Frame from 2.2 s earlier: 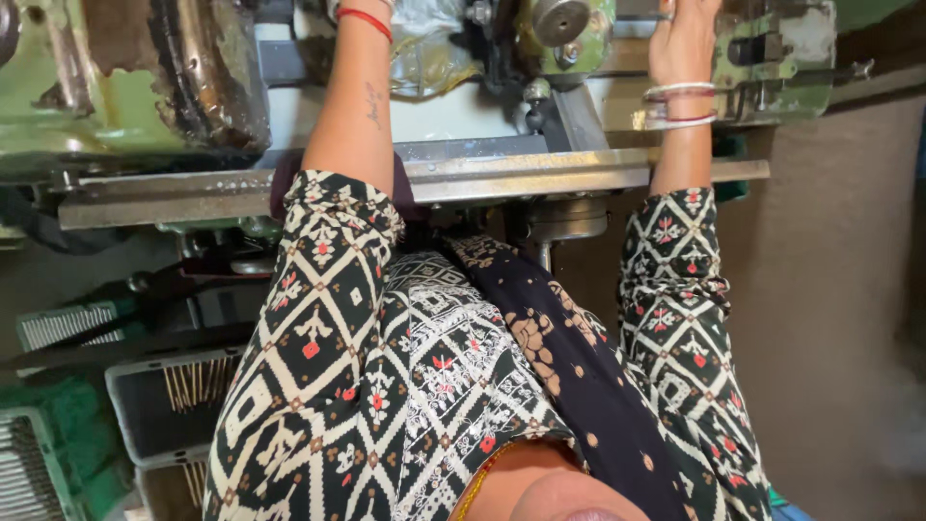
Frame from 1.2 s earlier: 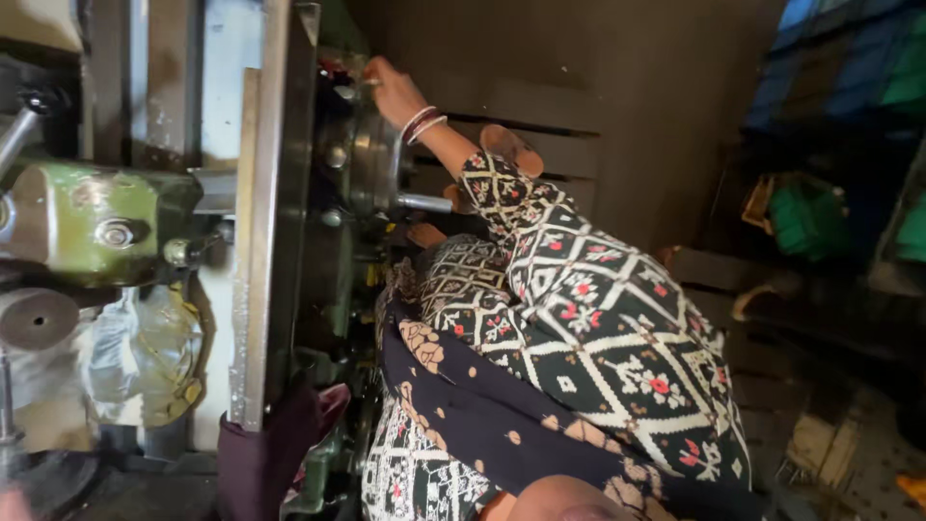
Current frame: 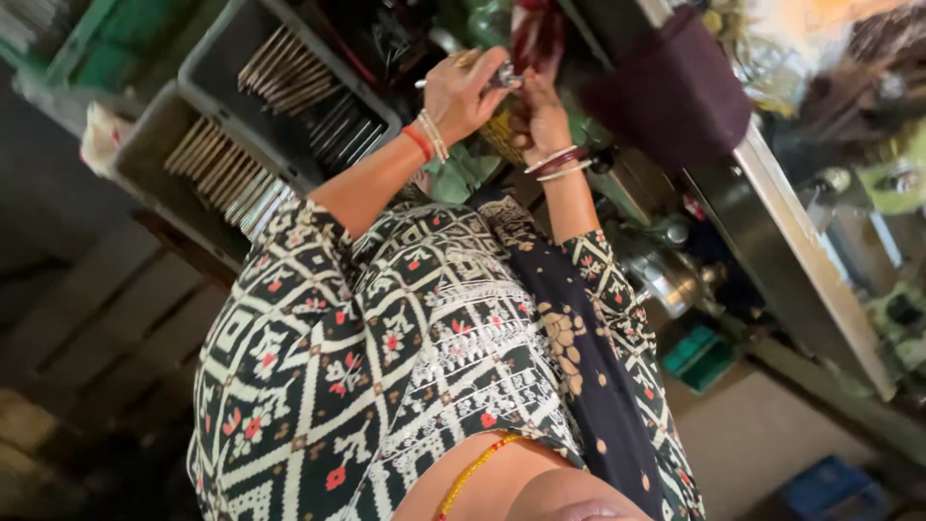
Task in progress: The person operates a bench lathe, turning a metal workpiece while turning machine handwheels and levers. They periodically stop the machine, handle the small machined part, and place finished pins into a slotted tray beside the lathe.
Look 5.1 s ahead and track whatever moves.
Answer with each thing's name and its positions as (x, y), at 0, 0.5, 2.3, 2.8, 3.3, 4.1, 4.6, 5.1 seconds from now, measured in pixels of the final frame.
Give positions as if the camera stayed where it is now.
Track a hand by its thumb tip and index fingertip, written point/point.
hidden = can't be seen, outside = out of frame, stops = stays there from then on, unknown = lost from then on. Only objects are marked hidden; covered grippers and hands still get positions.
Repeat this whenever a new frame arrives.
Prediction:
steel pin: (460, 80) (508, 77) hidden hidden hidden hidden hidden hidden
steel pin: hidden hidden hidden hidden hidden (519, 92) (468, 86) (462, 122)
ring-shaped metal lathe dog: (506, 77) (522, 84) (656, 164) (625, 171) (598, 148) (533, 93) (519, 97) (504, 153)
red and white rag: (537, 36) outside (534, 115) (534, 115) (534, 115) (544, 99) (551, 88) (547, 91)
right hand: (525, 59)/(517, 75) (535, 87)/(530, 101) (670, 179)/(658, 185) (638, 185)/(624, 193) (554, 96)/(545, 109) (560, 88)/(554, 89) (547, 96)/(510, 98) (566, 137)/(543, 147)

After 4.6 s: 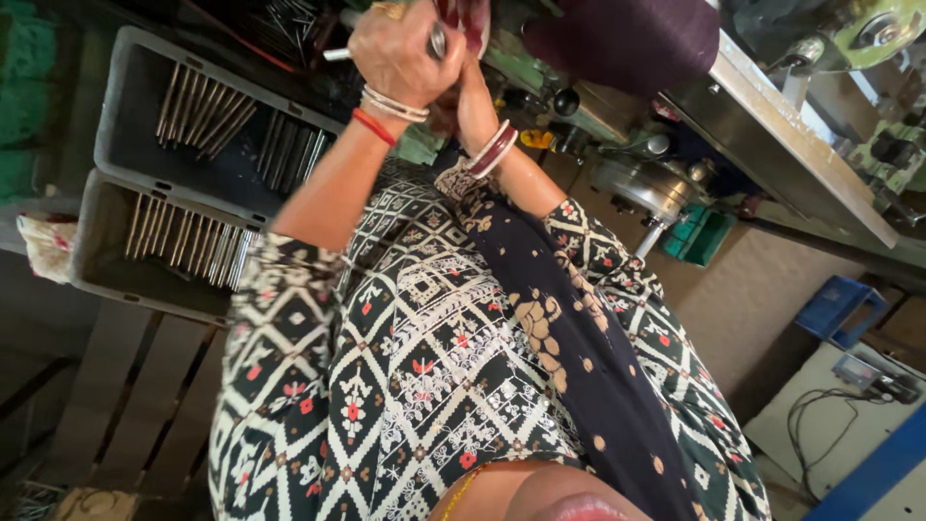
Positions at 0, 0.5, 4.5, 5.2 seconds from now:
steel pin: (379, 51) (387, 92) hidden hidden
ring-shaped metal lathe dog: (437, 43) (442, 110) hidden hidden
left hand: (450, 27)/(426, 32) (464, 89)/(435, 94) unknown
right hand: (465, 31)/(428, 46) (499, 66)/(480, 86) outside/(920, 41) unknown

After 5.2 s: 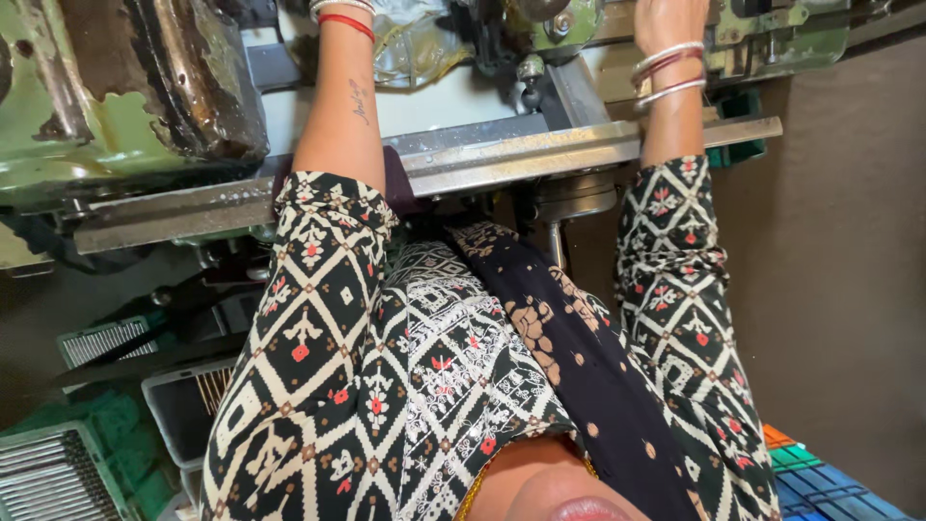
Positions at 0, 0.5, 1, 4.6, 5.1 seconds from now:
ring-shaped metal lathe dog: hidden hidden hidden (466, 116) (442, 130)

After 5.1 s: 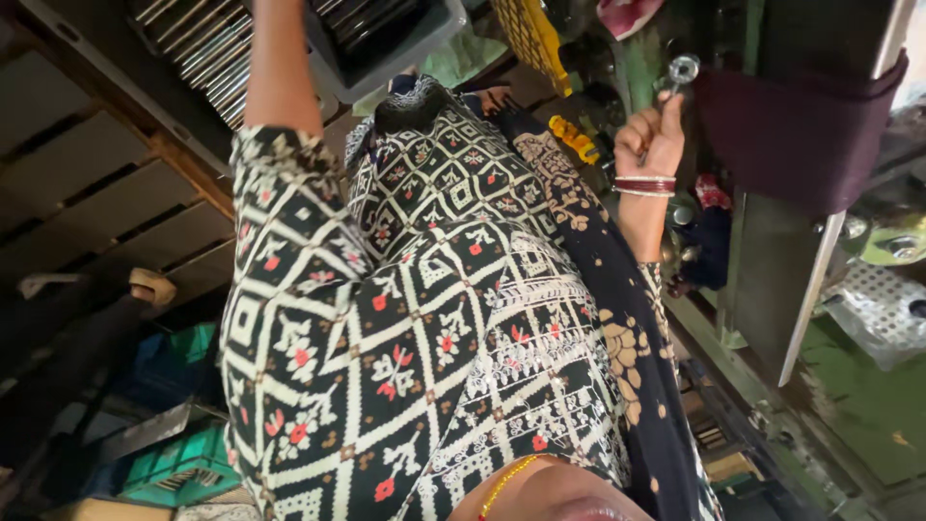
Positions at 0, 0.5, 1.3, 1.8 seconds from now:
steel pin: hidden outside (557, 38) outside
ring-shaped metal lathe dog: (683, 69) (664, 45) outside outside
red and white rag: (628, 16) (628, 16) outside outside
right hand: (684, 94)/(666, 100) (651, 15)/(632, 26) (634, 32)/(650, 11) outside

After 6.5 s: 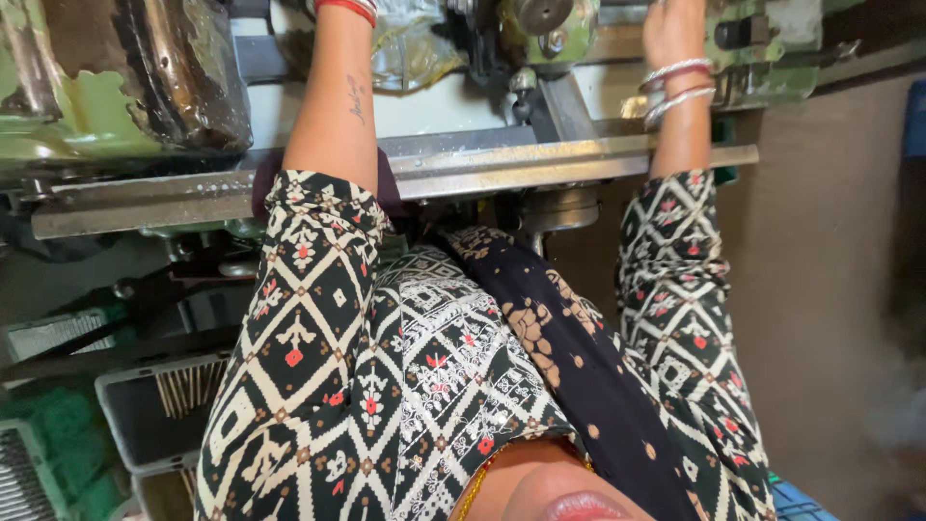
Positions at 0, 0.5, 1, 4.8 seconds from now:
right hand: outside (766, 121)/(772, 112) (643, 162)/(649, 148) (438, 119)/(437, 127)

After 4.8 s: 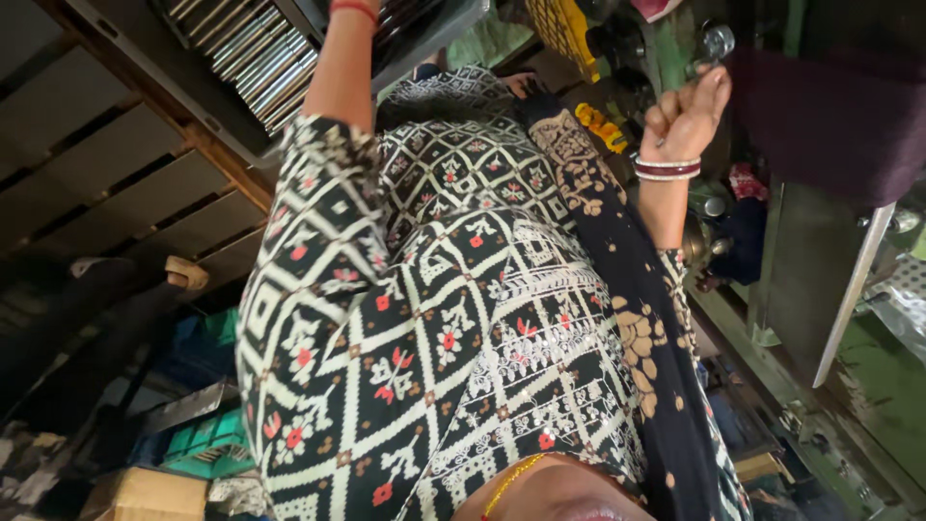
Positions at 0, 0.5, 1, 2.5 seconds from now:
ring-shaped metal lathe dog: (716, 42) (724, 64) hidden hidden
right hand: (727, 63)/(709, 63) (731, 87)/(713, 86) outside (528, 168)/(504, 162)

